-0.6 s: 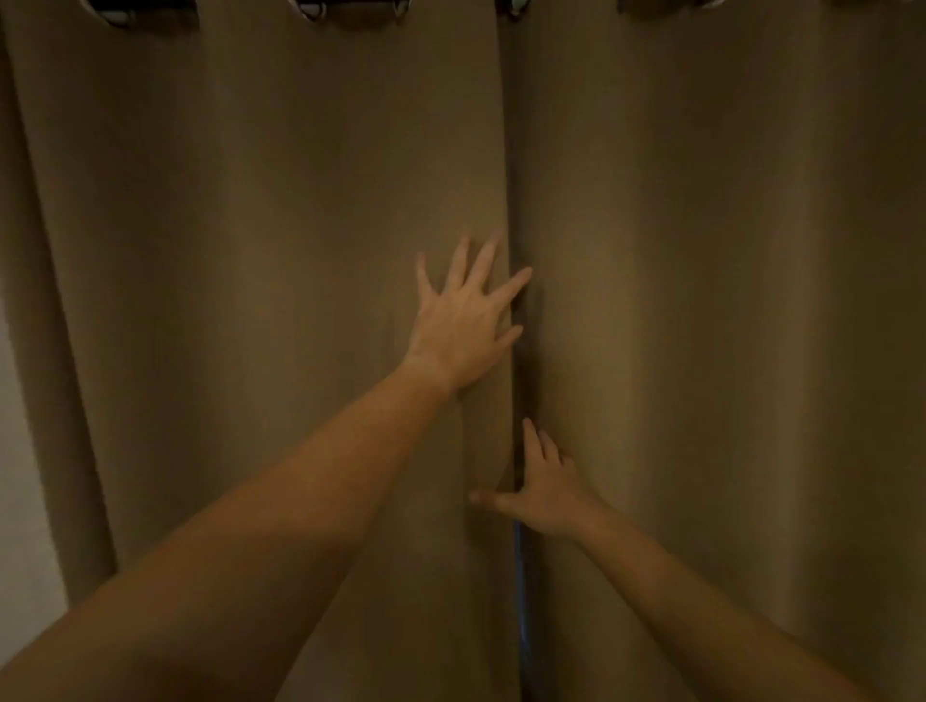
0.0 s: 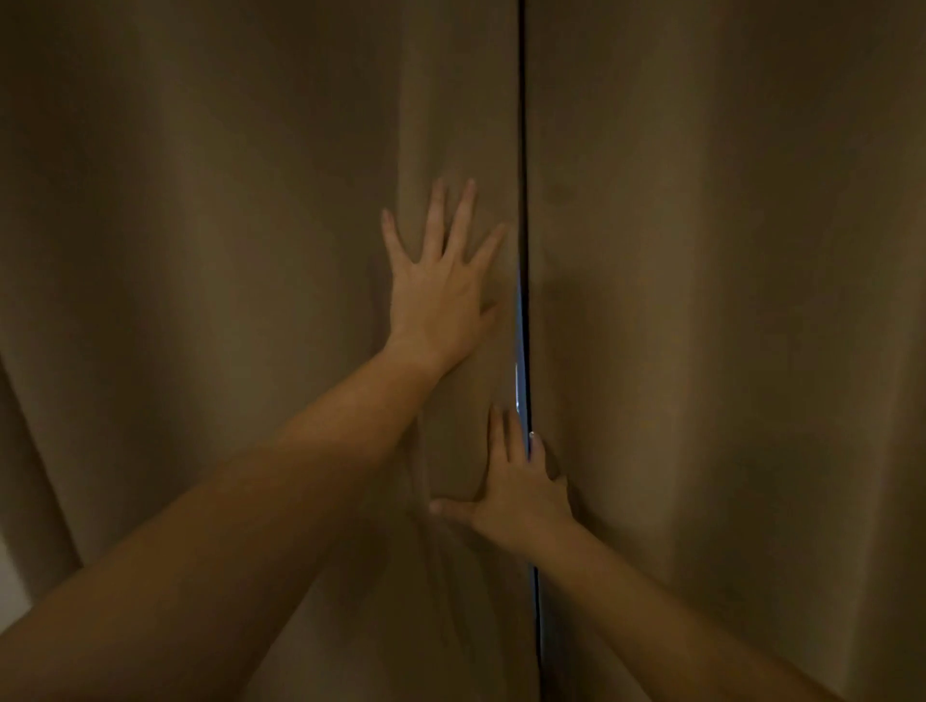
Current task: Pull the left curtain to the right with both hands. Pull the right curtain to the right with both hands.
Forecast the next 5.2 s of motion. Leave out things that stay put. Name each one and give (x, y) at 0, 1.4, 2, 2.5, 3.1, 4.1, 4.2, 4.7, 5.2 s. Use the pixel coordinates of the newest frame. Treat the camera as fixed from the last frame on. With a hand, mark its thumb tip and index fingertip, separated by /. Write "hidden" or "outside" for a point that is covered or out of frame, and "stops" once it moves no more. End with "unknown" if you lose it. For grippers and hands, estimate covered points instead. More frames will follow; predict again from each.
brown curtain panel: (275, 333) (97, 326) outside outside outside (104, 370) stops
brown curtain panel: (731, 340) (731, 340) (731, 340) (731, 340) (731, 340) (731, 340) (731, 340) (731, 340) (805, 319)
left hand: (496, 299)/(497, 218) (172, 299)/(161, 223) (10, 316)/outside outside outside (311, 308)/(296, 249) (358, 305)/(343, 247) (563, 274)/(544, 212) (669, 265)/(651, 199)
right hand: (425, 505)/(499, 405) (83, 519)/(195, 406) outside/(46, 428) outside outside/(19, 446) (272, 500)/(317, 425) (317, 490)/(356, 416) (481, 469)/(502, 390) (563, 449)/(584, 375)

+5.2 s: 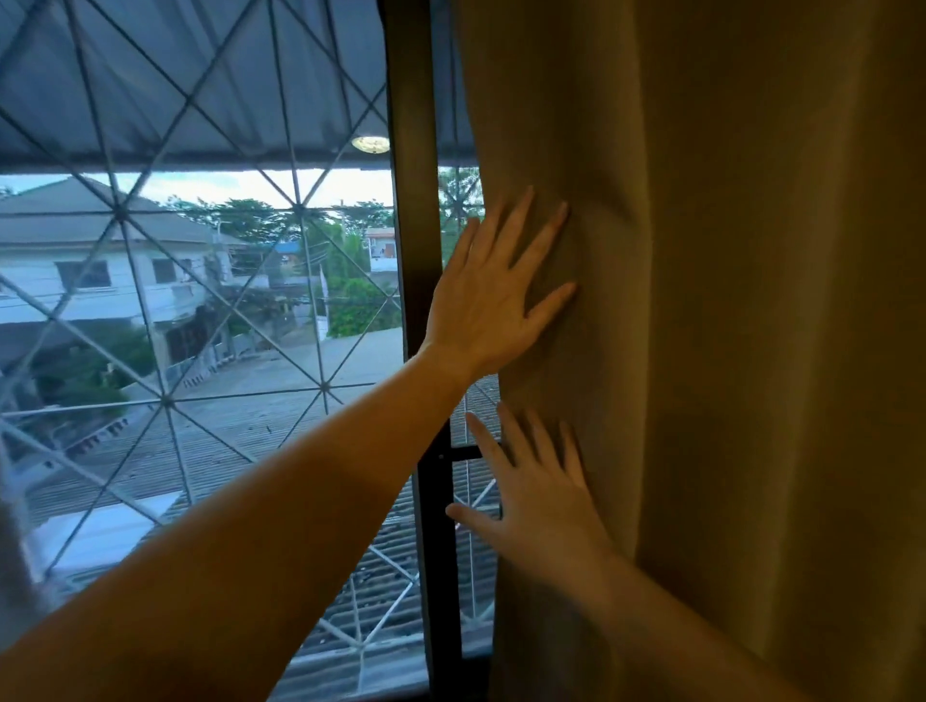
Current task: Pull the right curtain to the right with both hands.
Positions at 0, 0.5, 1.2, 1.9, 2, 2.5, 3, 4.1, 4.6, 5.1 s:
brown curtain panel: (709, 347) (741, 362) outside outside outside outside outside outside outside outside
left hand: (569, 277)/(549, 200) (633, 279)/(610, 205) (807, 282)/(775, 201) outside/(916, 197) outside outside outside outside outside outside
right hand: (447, 497)/(476, 404) (514, 464)/(538, 387) (711, 473)/(717, 390) (828, 441)/(849, 370) (844, 432)/(865, 364) (884, 424)/(904, 359) outside outside outside (854, 505)/(855, 424)

